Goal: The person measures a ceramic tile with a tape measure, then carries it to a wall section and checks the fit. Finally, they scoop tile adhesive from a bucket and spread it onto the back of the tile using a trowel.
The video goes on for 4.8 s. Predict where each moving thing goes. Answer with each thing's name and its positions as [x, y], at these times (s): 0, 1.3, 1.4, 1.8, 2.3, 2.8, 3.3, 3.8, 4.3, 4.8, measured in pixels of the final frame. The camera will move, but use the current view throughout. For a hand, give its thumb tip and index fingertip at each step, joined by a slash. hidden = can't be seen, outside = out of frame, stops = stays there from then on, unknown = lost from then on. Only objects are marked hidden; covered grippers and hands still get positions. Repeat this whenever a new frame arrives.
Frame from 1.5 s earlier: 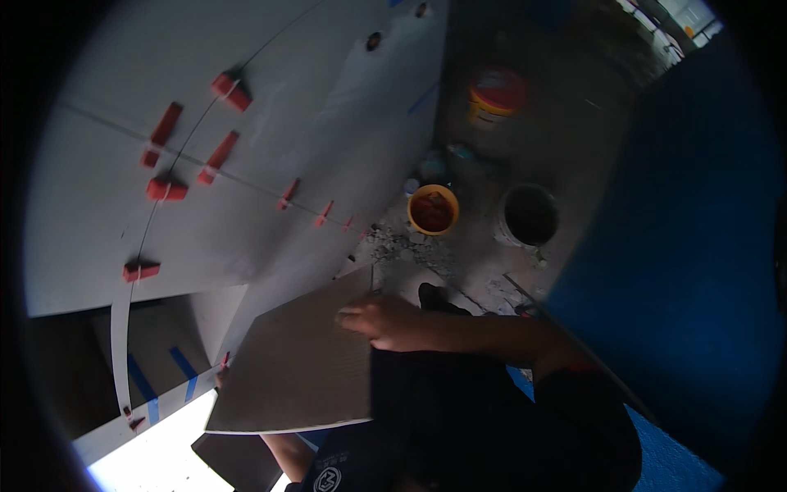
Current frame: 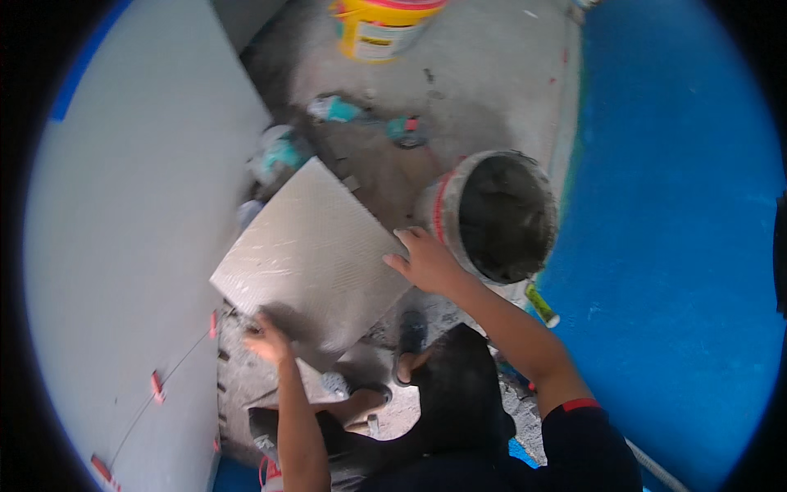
square ceramic tile with ribbed back: [314, 261] [324, 257] [323, 259] [325, 253] [332, 247] [323, 251] [325, 255] [315, 263] [321, 261] [323, 258]
trowel with green handle: [531, 293] [502, 181] [505, 189] [516, 173] [508, 209] [502, 213] [513, 218] [448, 212] [460, 194] [536, 194]
left hand: [259, 308]/[251, 322] [312, 243]/[288, 225] [310, 243]/[287, 226] [313, 245]/[290, 227] [311, 244]/[290, 226] [316, 243]/[293, 225] [311, 241]/[290, 223] [279, 254]/[262, 242] [257, 272]/[237, 258] [245, 271]/[229, 261]
right hand: [403, 252]/[419, 237] [503, 197]/[508, 192] [512, 208]/[516, 201] [517, 186]/[523, 180] [501, 211]/[512, 217] [506, 210]/[513, 219] [530, 220]/[533, 231] [481, 243]/[497, 229] [486, 244]/[502, 233] [560, 213]/[564, 211]

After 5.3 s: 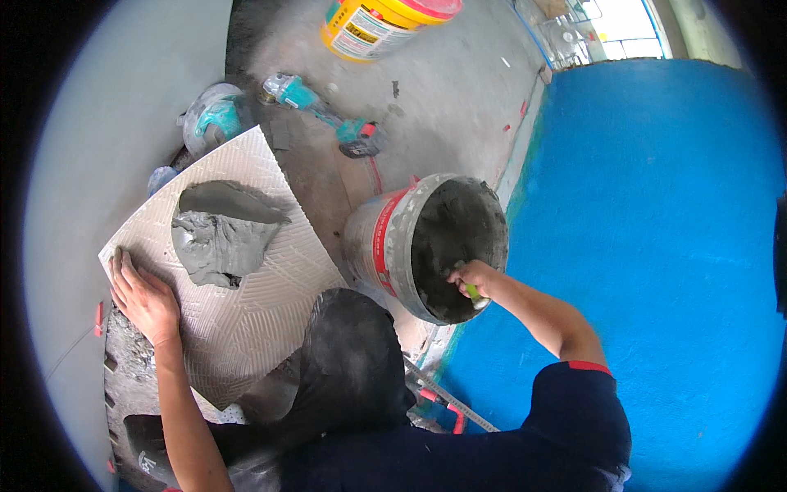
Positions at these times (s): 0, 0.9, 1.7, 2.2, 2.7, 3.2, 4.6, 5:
trowel with green handle: [457, 273] [438, 246] [490, 265] [284, 289] [491, 242] [481, 285] [469, 277] [452, 262]
left hand: [137, 269]/[121, 248] [140, 264]/[125, 244] [142, 265]/[118, 254] [132, 248]/[125, 254] [125, 251]/[120, 260] [119, 257]/[111, 263] [117, 263]/[107, 268] [112, 265]/[104, 271]
right hand: [447, 278]/[452, 280] [427, 254]/[430, 256] [512, 326]/[507, 323] [357, 321]/[374, 307] [511, 254]/[526, 254] [491, 287]/[511, 294] [479, 282]/[500, 282] [457, 271]/[477, 264]

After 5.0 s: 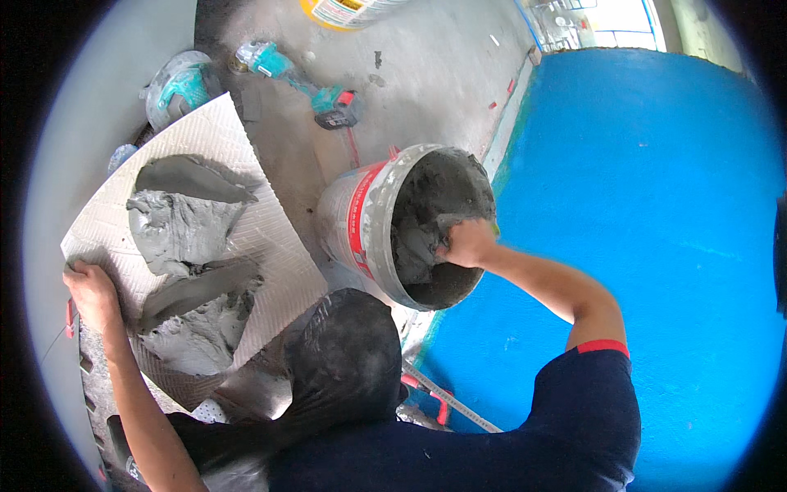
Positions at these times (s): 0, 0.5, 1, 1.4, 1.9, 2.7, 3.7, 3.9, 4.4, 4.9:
trowel with green handle: [433, 242] [440, 270] [426, 240] [437, 243] [448, 239] [205, 252] [414, 219] [406, 227] [414, 222] [470, 225]
left hand: [76, 261]/[69, 268] [80, 260]/[73, 265] [79, 252]/[75, 257] [79, 251]/[73, 258] [78, 247]/[74, 255] [84, 247]/[93, 247] [73, 252]/[82, 254] [71, 255]/[79, 257] [73, 252]/[79, 252] [86, 249]/[92, 255]
right hand: [438, 253]/[459, 245] [441, 265]/[442, 276] [433, 239]/[448, 245] [456, 241]/[460, 246] [475, 238]/[475, 245] [264, 312]/[310, 282] [429, 231]/[444, 233] [412, 225]/[420, 230] [429, 229]/[431, 244] [500, 240]/[493, 246]

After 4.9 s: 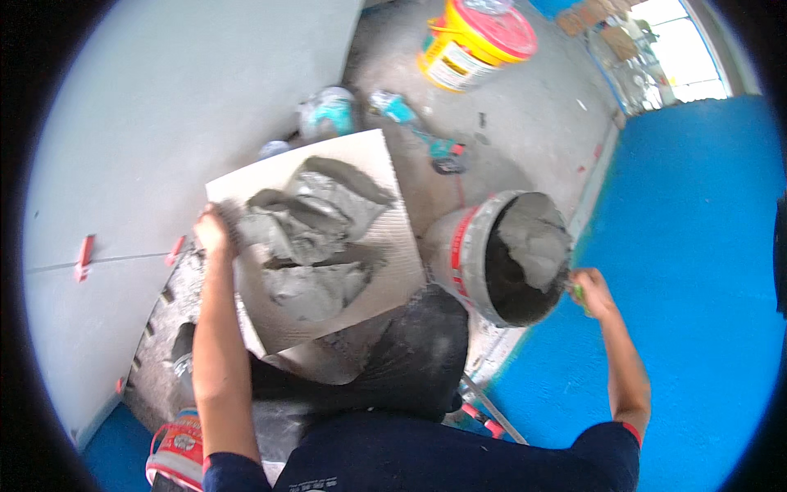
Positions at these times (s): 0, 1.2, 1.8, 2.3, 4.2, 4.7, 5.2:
square ceramic tile with ribbed back: [320, 237] [334, 238] [336, 243] [323, 239] [323, 243] [319, 239] [312, 254]
trowel with green handle: [550, 261] [327, 317] [343, 335] [422, 258] [423, 307] [435, 324] [354, 340]
left hand: [214, 208]/[217, 216] [227, 186]/[241, 197] [232, 186]/[243, 197] [225, 189]/[234, 190] [248, 327]/[253, 312] [250, 332]/[254, 305] [256, 343]/[266, 313]
right hand: [573, 274]/[567, 282] [357, 322]/[358, 356] [373, 335]/[376, 374] [426, 312]/[454, 296] [438, 344]/[445, 334] [448, 359]/[449, 357] [387, 369]/[399, 353]

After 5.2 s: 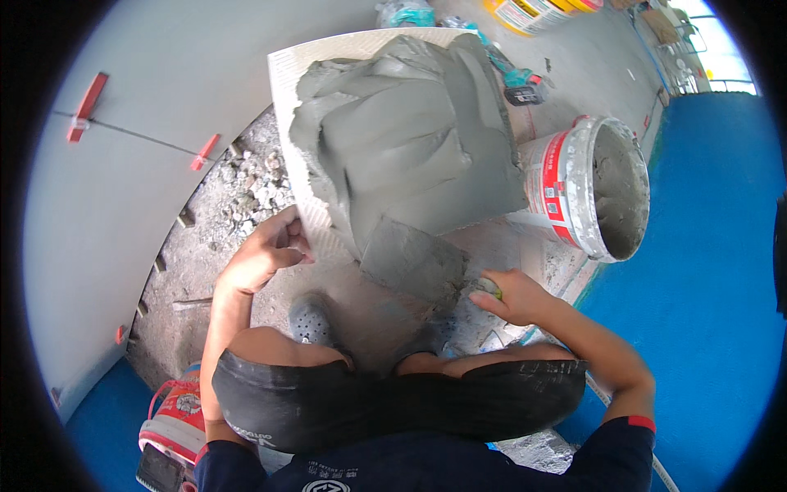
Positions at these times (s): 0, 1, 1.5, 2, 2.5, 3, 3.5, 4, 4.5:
trowel with green handle: [428, 267] [422, 278] [274, 254] [283, 208] [298, 101] [257, 176] [454, 86] [459, 107] [506, 90]
left hand: [301, 262]/[318, 222] [281, 262]/[300, 215] [227, 255]/[226, 226] [245, 253]/[243, 225] [249, 256]/[248, 231] [252, 265]/[252, 239] [234, 223]/[235, 193] [184, 235]/[181, 196] [406, 428]/[513, 384]
right hand: [472, 302]/[480, 286] [489, 327]/[504, 295] [334, 259]/[381, 286] [311, 225]/[356, 253] [315, 128]/[375, 149] [314, 205]/[364, 222] [499, 133]/[528, 126] [508, 122]/[512, 167] [544, 106]/[538, 139]

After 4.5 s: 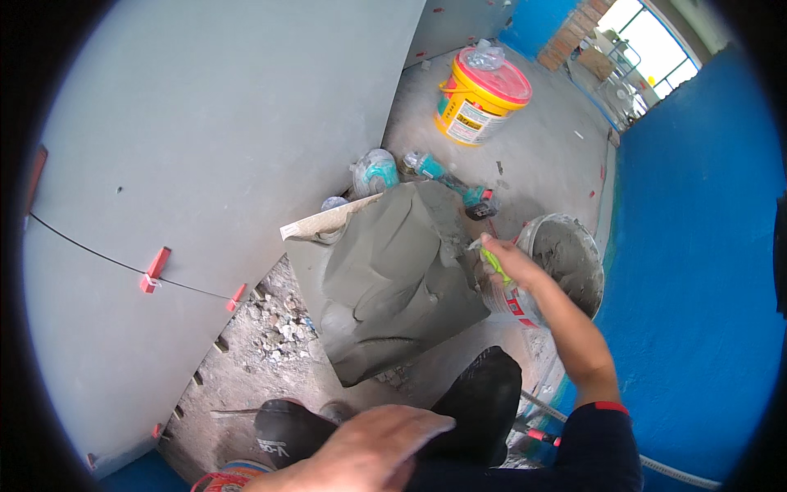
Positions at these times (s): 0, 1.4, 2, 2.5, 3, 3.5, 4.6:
trowel with green handle: [455, 229] [438, 166] [444, 165] [475, 227] [472, 271] [453, 210] [486, 241]
left hand: [404, 455]/[448, 425] [456, 397]/[474, 374] [451, 396]/[471, 368] [454, 421]/[481, 396] [446, 428]/[474, 401] [447, 413]/[474, 389] [434, 419]/[462, 395]
right hand: [485, 234]/[486, 259] [469, 178]/[477, 193] [453, 168]/[468, 177] [488, 234]/[488, 246] [504, 275]/[495, 290] [482, 214]/[485, 236] [495, 274]/[508, 265]

